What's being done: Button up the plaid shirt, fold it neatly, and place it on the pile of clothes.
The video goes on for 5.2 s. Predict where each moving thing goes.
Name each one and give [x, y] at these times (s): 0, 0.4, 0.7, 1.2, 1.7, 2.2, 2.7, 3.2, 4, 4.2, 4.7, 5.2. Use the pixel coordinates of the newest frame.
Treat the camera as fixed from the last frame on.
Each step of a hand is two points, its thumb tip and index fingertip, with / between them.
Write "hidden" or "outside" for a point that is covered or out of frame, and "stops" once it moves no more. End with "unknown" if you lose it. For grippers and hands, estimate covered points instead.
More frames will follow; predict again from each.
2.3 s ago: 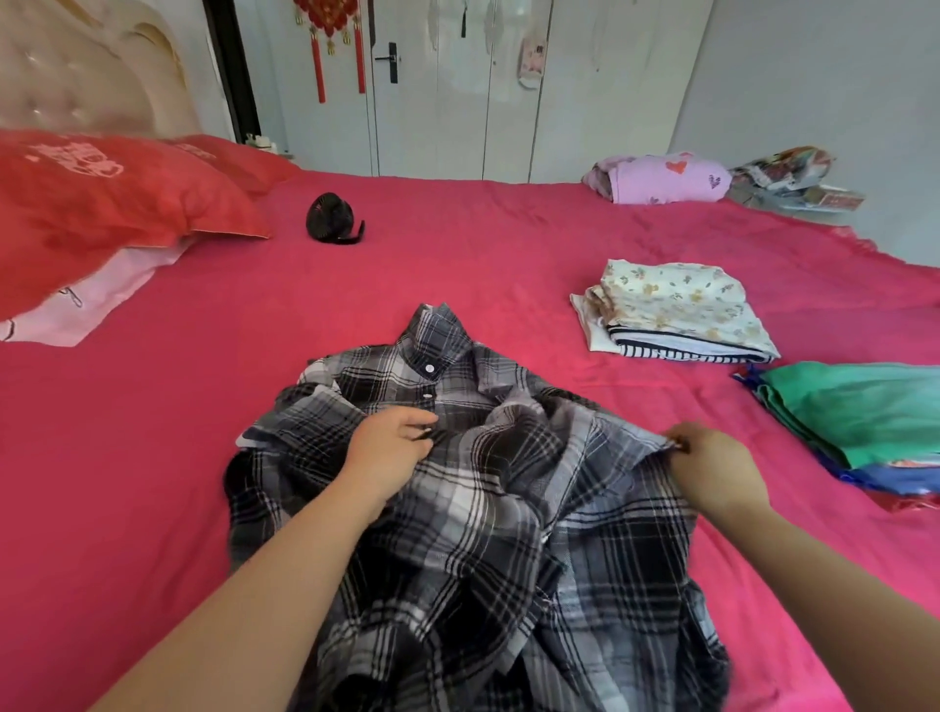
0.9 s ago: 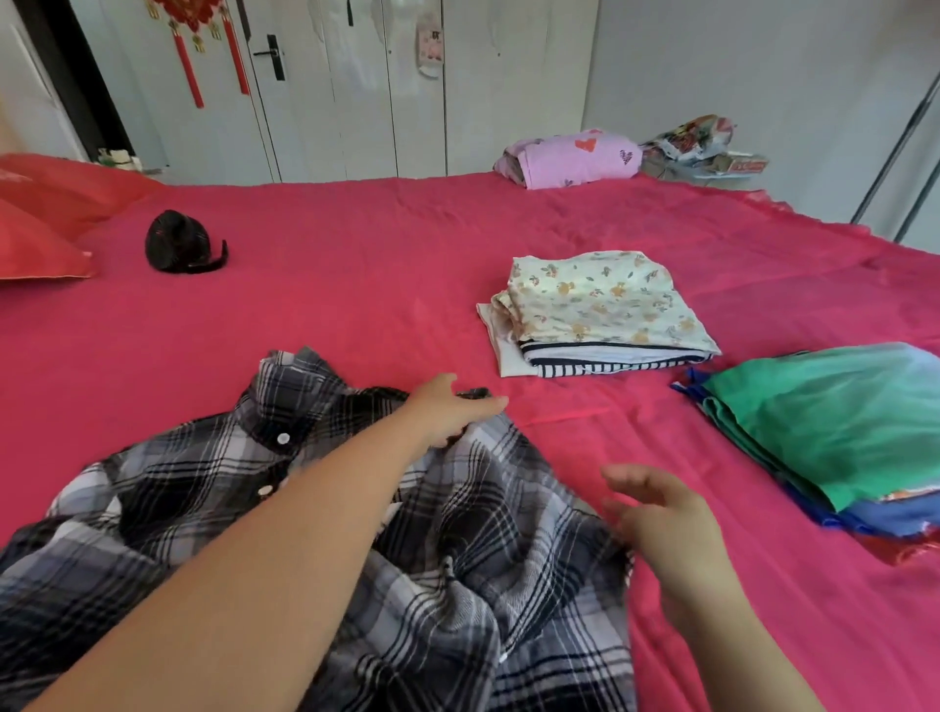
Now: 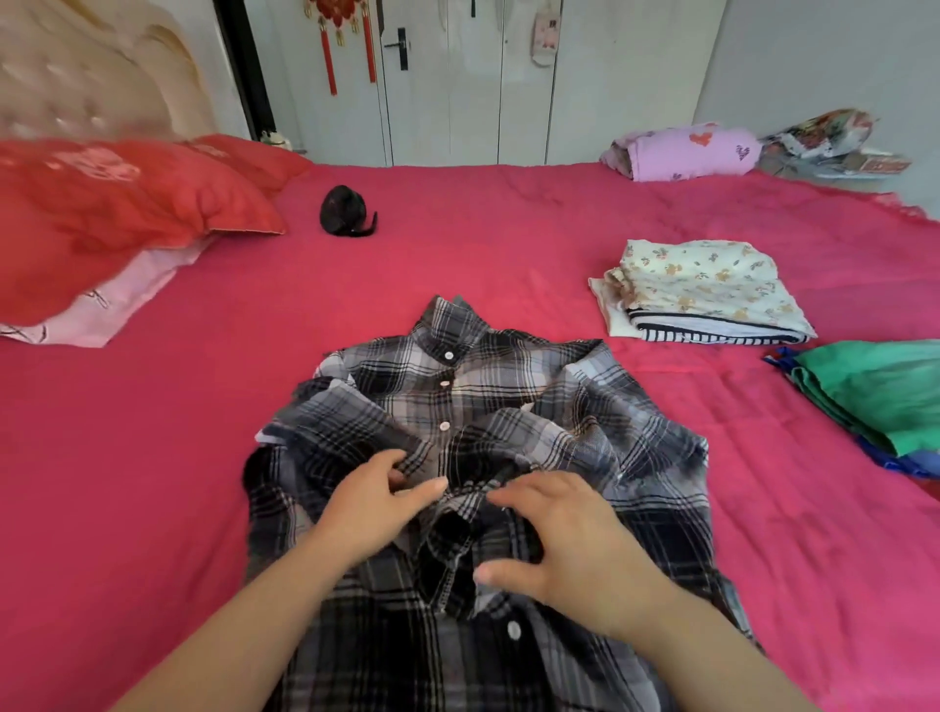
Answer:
black and grey plaid shirt: [473, 506] [451, 530] [452, 533] [458, 539] [455, 543] [466, 538] [488, 518] [488, 487] [494, 505] [493, 537] [493, 553] [488, 558]
left hand: [445, 478]/[408, 444] [391, 495]/[394, 486] [383, 583]/[390, 538] [528, 647]/[534, 584] [575, 625]/[590, 640] [672, 707]/[649, 650] [656, 447]/[655, 442] [673, 431]/[663, 437] [654, 460]/[665, 423] [609, 479]/[618, 442] [461, 546]/[459, 486] [421, 550]/[424, 486]
right hand: [469, 572]/[478, 481] [467, 482]/[475, 485] [399, 631]/[385, 593] [713, 647]/[720, 571] [879, 616]/[836, 597] [743, 602]/[723, 550] [735, 559]/[726, 543] [744, 538]/[743, 551] [838, 582]/[839, 575] [737, 629]/[781, 629] [761, 607]/[767, 575] [605, 549]/[599, 493]

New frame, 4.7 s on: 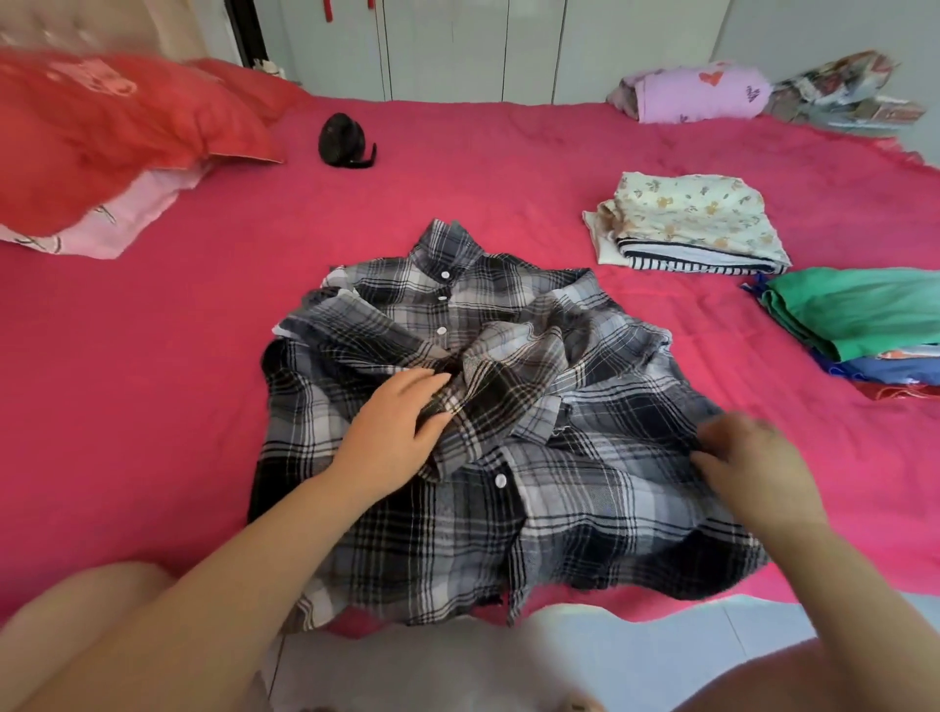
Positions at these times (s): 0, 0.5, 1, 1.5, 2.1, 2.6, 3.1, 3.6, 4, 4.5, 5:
black and grey plaid shirt: [477, 418] [473, 420] [461, 398] [456, 374] [424, 355] [435, 348] [440, 354] [436, 369] [438, 375] [446, 383] [443, 396]
left hand: [450, 407]/[450, 362] [416, 411]/[420, 363] [317, 364]/[307, 321] [289, 341]/[289, 306] [290, 340]/[287, 329] [261, 339]/[272, 328] [253, 337]/[270, 314] [305, 352]/[331, 339] [347, 382]/[344, 335] [358, 374]/[387, 345] [392, 400]/[393, 395]
right hand: [697, 462]/[705, 439] [572, 413]/[570, 372] [479, 354]/[489, 362] [337, 308]/[354, 288] [312, 265]/[341, 286] [377, 301]/[359, 297] [331, 266]/[323, 265] [374, 299]/[379, 303] [384, 300]/[398, 308] [393, 311]/[407, 299] [446, 304]/[437, 298]

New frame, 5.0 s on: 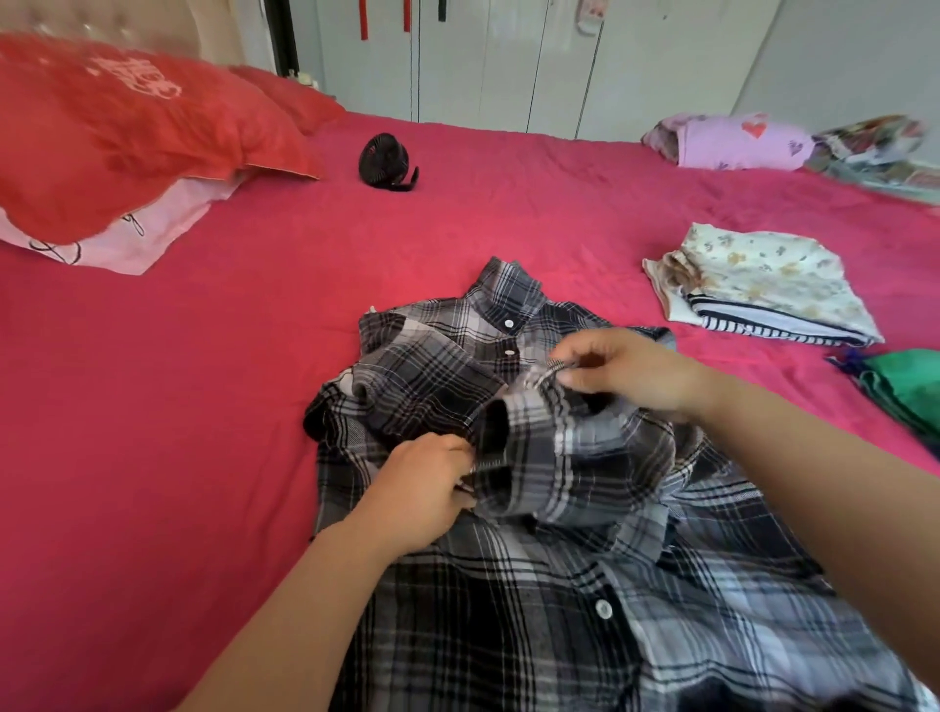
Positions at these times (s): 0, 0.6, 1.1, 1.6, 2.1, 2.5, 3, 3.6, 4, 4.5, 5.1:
black and grey plaid shirt: [543, 492] [548, 490] [541, 497] [547, 499] [537, 474] [519, 447] [512, 433] [562, 481] [594, 575] [568, 572] [545, 504]
left hand: [472, 485]/[471, 476] [510, 537]/[550, 545] [518, 566]/[519, 475] [533, 555]/[526, 470] [533, 449]/[517, 405] [488, 318]/[471, 291] [472, 297]/[461, 284] [498, 389]/[516, 356] [524, 476]/[522, 450] [451, 446]/[434, 440] [430, 357]/[407, 362]
right hand: [554, 380]/[550, 377] [542, 385]/[531, 364] [556, 497]/[555, 429] [578, 556]/[563, 483] [570, 440]/[567, 400] [587, 324]/[588, 308] [578, 310]/[575, 303] [712, 410]/[692, 370] [709, 483]/[675, 460] [690, 483]/[677, 464] [699, 398]/[690, 381]

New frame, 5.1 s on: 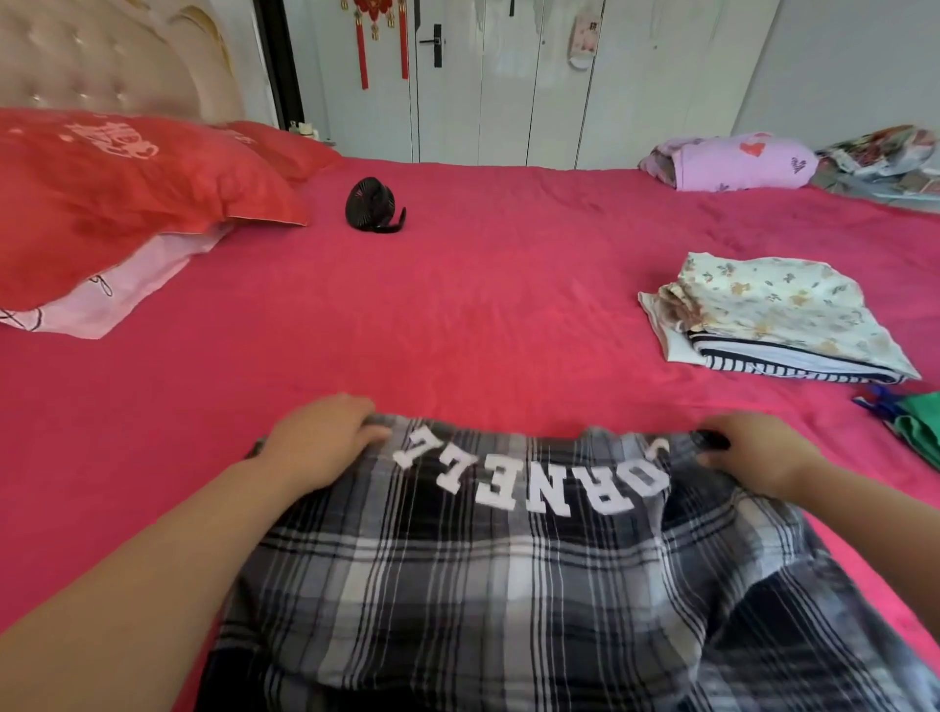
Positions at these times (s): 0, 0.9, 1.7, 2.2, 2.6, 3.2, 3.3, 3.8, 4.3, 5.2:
black and grey plaid shirt: [521, 595] [511, 559] [515, 628] [520, 614] [521, 614] [527, 621] [519, 611] [515, 585] [512, 583] [519, 597]
left hand: [387, 424]/[362, 430] [306, 423]/[284, 391] [459, 554]/[469, 513] [421, 549]/[397, 478] [303, 513]/[262, 478] [309, 491]/[305, 440] [354, 474]/[351, 422] [337, 408]/[342, 403] [286, 409]/[291, 401] [508, 621]/[498, 527]
right hand: [699, 456]/[689, 435] [690, 449]/[689, 458] [581, 547]/[571, 530] [593, 571]/[589, 495] [670, 571]/[671, 519] [668, 557]/[672, 512] [663, 525]/[666, 475] [693, 386]/[689, 357] [723, 409]/[710, 404] [674, 547]/[666, 492]

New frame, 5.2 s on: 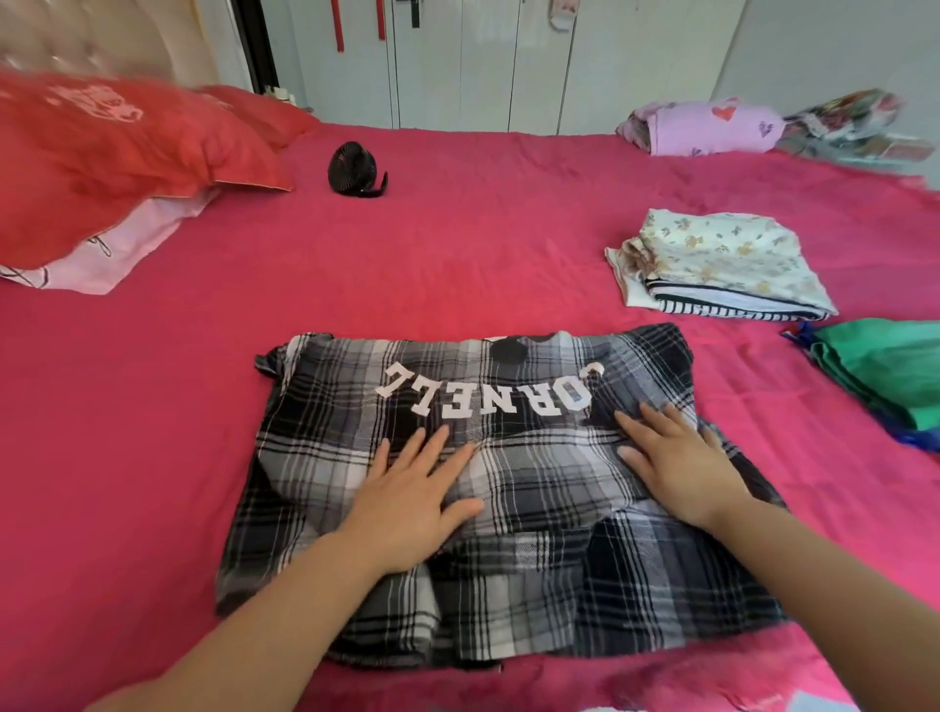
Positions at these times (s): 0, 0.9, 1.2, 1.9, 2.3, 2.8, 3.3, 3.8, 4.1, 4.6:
black and grey plaid shirt: [492, 484] [496, 475] [507, 459] [521, 465] [386, 435] [376, 470] [370, 479] [370, 482] [357, 485] [359, 488]
left hand: [481, 493]/[473, 429] [740, 403]/[694, 339] [713, 418]/[674, 355] [587, 283]/[596, 237] [294, 309]/[321, 263] [353, 426]/[337, 372] [417, 510]/[400, 456] [394, 482]/[394, 485] [375, 512]/[375, 528] [410, 537]/[417, 544]
right hand: [618, 443]/[616, 404] [707, 488]/[762, 457] [705, 495]/[768, 451] [621, 469]/[631, 401] [240, 546]/[264, 425] [401, 514]/[395, 444] [493, 510]/[487, 468] [516, 491]/[499, 474] [542, 529]/[506, 528] [484, 632]/[495, 568]

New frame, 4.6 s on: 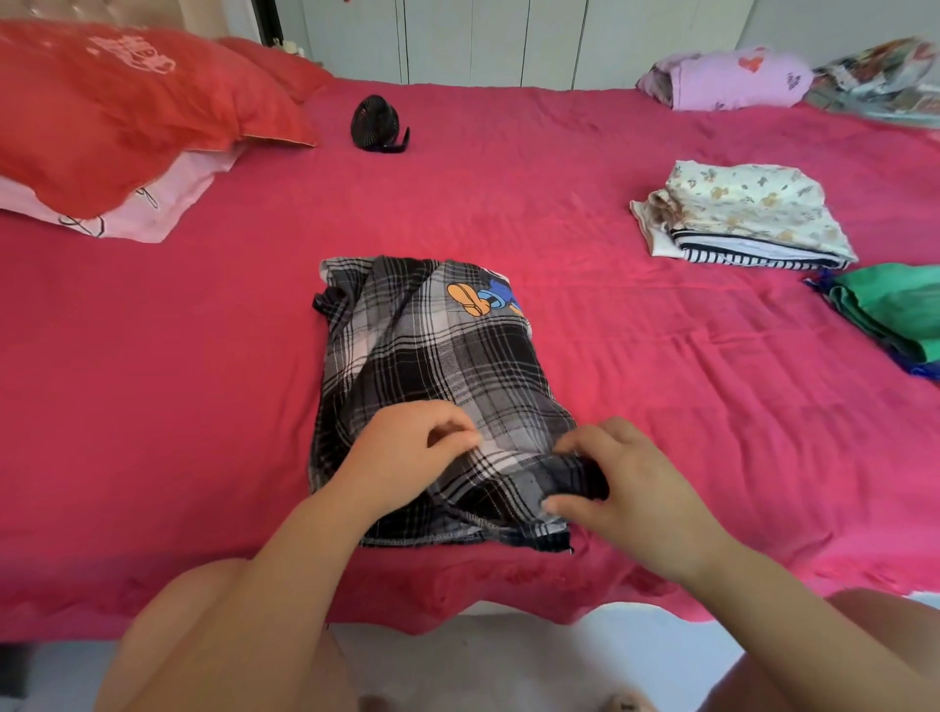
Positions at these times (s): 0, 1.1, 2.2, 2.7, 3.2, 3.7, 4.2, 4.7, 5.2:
left hand: [478, 434]/[485, 437] [309, 495]/[324, 490] [405, 337]/[387, 294] [406, 321]/[390, 288] [385, 340]/[358, 287] [420, 540]/[412, 419] [421, 555]/[420, 428] [318, 473]/[389, 415] [357, 453]/[352, 415]
right hand: [544, 506]/[550, 459] [537, 479]/[538, 495] [457, 355]/[458, 315] [447, 317]/[448, 289] [493, 346]/[497, 310] [525, 522]/[484, 421] [544, 459]/[486, 434] [551, 448]/[498, 428] [643, 467]/[602, 447]

